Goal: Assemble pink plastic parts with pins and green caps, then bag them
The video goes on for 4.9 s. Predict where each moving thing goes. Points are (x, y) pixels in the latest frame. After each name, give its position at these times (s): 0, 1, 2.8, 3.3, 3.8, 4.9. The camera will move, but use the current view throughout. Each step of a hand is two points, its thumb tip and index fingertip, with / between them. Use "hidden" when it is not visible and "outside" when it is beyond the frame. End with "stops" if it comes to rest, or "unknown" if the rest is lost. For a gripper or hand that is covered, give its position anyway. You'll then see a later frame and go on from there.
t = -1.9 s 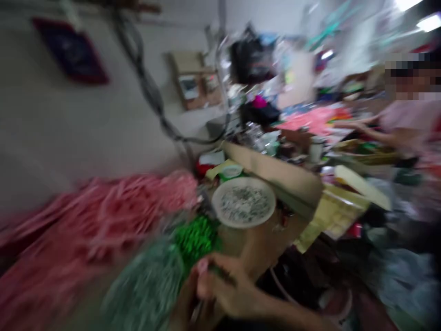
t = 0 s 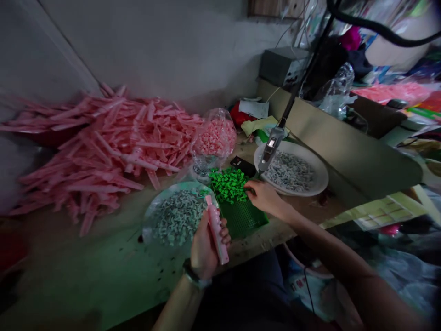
pink plastic tube body: (217, 231) (212, 232) (198, 248) (177, 247) (200, 242) (230, 237)
grey electric screwdriver: (271, 149) (271, 149) (271, 149) (271, 149) (252, 157) hidden
small green cap: hidden (218, 222) (201, 242) (182, 239) (211, 235) hidden
left hand: (209, 210)/(219, 213) (203, 216)/(212, 218) (197, 230)/(203, 228) (165, 227)/(181, 229) (199, 222)/(212, 225) (225, 216)/(236, 223)
right hand: (250, 194)/(247, 192) (228, 225)/(217, 220) unknown

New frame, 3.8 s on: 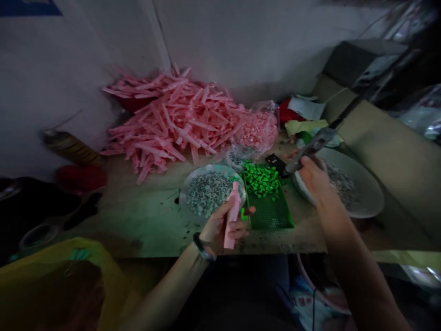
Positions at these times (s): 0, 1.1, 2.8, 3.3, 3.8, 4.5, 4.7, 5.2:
pink plastic tube body: (232, 216) (257, 222) hidden hidden hidden hidden hidden hidden
pink plastic half shell: hidden hidden hidden hidden (194, 119) (224, 209) (224, 209) (227, 219)
grey electric screwdriver: (310, 150) hidden (344, 175) (322, 129) stops
left hand: (235, 199)/(245, 205) (257, 202)/(263, 213) unknown

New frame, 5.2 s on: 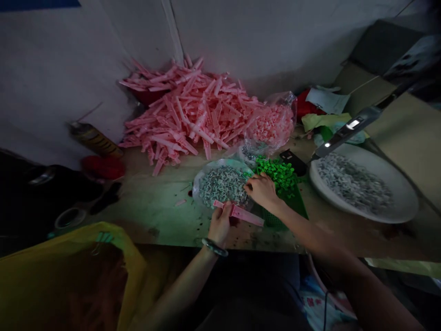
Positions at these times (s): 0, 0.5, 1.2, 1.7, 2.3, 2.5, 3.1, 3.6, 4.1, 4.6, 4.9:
pink plastic half shell: (239, 213) (232, 204) (231, 209) (229, 202) (234, 220) (235, 222) (225, 217) (225, 218) (208, 208) (207, 205) (224, 206)
pink plastic half shell: hidden hidden hidden hidden hidden hidden hidden hidden (202, 140) (197, 164) (229, 200)
left hand: (231, 201)/(234, 204) (233, 200)/(236, 202) (225, 198)/(227, 200) (231, 198)/(234, 200) (228, 204)/(228, 205) (231, 215)/(227, 203) (225, 209)/(222, 199) (225, 204)/(225, 195) (205, 200)/(204, 198) (198, 197)/(199, 193) (224, 204)/(224, 200)
right hand: (245, 187)/(247, 188) (244, 213)/(237, 212) (237, 187)/(236, 189) (240, 204)/(236, 207) (246, 168)/(244, 168) (241, 164)/(238, 164) (236, 174)/(232, 172) (217, 192)/(218, 191) (203, 135)/(204, 125) (201, 165)/(202, 164) (236, 207)/(230, 196)

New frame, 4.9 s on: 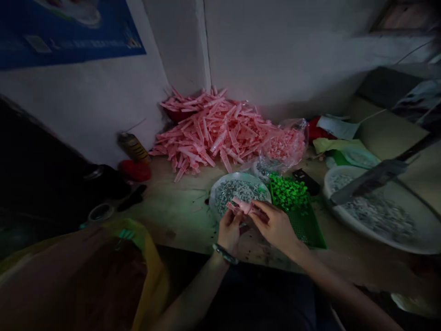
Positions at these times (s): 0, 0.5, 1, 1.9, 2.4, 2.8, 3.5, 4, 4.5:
pink plastic half shell: (243, 213) (245, 214) (241, 212) (230, 193) (246, 212) (254, 216) (254, 217) (258, 210) (279, 236)
pink plastic half shell: (248, 208) (245, 209) (241, 208) (230, 190) (246, 210) (256, 215) (255, 216) (260, 209) (280, 236)
small green cap: hidden hidden hidden hidden hidden hidden (264, 210) (276, 222) (290, 236)
left hand: (244, 211)/(242, 208) (247, 213)/(247, 212) (247, 208)/(245, 209) (232, 189)/(221, 187) (241, 201)/(235, 195) (253, 204)/(256, 203) (250, 198)/(255, 202) (272, 217)/(263, 213) (289, 222)/(284, 225)
right hand: (254, 216)/(249, 205) (255, 220)/(249, 209) (255, 224)/(248, 210) (261, 187)/(257, 181) (267, 222)/(257, 208) (291, 208)/(284, 201) (267, 215)/(262, 208) (285, 207)/(284, 203) unknown

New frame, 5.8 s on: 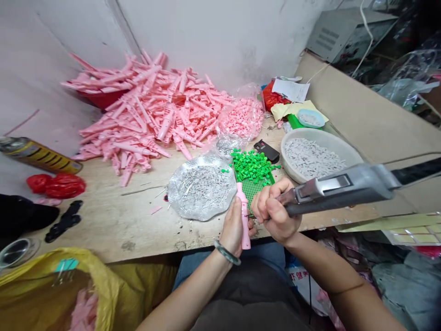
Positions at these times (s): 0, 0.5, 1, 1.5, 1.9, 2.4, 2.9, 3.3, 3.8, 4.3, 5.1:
pink plastic half shell: (243, 217) (227, 225) hidden hidden hidden hidden hidden hidden hidden hidden hidden
pink plastic half shell: (245, 216) (228, 223) hidden hidden hidden hidden hidden hidden hidden hidden hidden
grey electric screwdriver: (334, 188) (286, 203) (299, 122) stops
scalloped plate of pins: (202, 188) (202, 188) (202, 188) (201, 182) (197, 166) (194, 157) stops
green tray of caps: (256, 179) (256, 179) (256, 179) (255, 180) (249, 165) (245, 159) (244, 164) stops
black metal jig: (64, 221) (64, 221) (64, 221) (64, 221) (64, 221) (64, 221) (64, 221) (70, 215) (68, 219) (108, 219) (205, 205)
left hand: (240, 197)/(249, 203) (209, 209)/(213, 212) (79, 282)/(12, 282) (219, 211)/(219, 189) (214, 191)/(214, 175) (224, 197)/(221, 174) (209, 223)/(214, 195) (87, 222)/(84, 203) (60, 231)/(67, 218) (100, 219)/(114, 216) (201, 204)/(202, 193)
right hand: (267, 200)/(274, 201) (259, 210)/(259, 212) (258, 209)/(280, 180) (236, 210)/(237, 183) (232, 193)/(233, 168) (234, 181)/(233, 163) (234, 200)/(228, 184) (216, 214)/(207, 200) (182, 216)/(171, 206) (106, 208)/(108, 204) (212, 219)/(207, 202)

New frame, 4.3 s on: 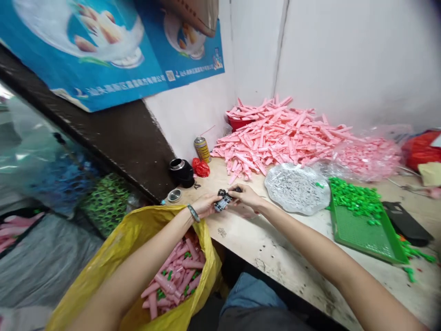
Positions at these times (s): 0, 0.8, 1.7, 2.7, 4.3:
black metal jig: (223, 200) (297, 235) (287, 244) (287, 244) (290, 228)
left hand: (225, 198)/(227, 200) (296, 232)/(295, 220) (199, 190)/(200, 190) (195, 192)/(196, 191) (307, 229)/(309, 226)
right hand: (231, 193)/(230, 190) (304, 256)/(302, 233) (231, 199)/(227, 194) (200, 189)/(199, 189) outside

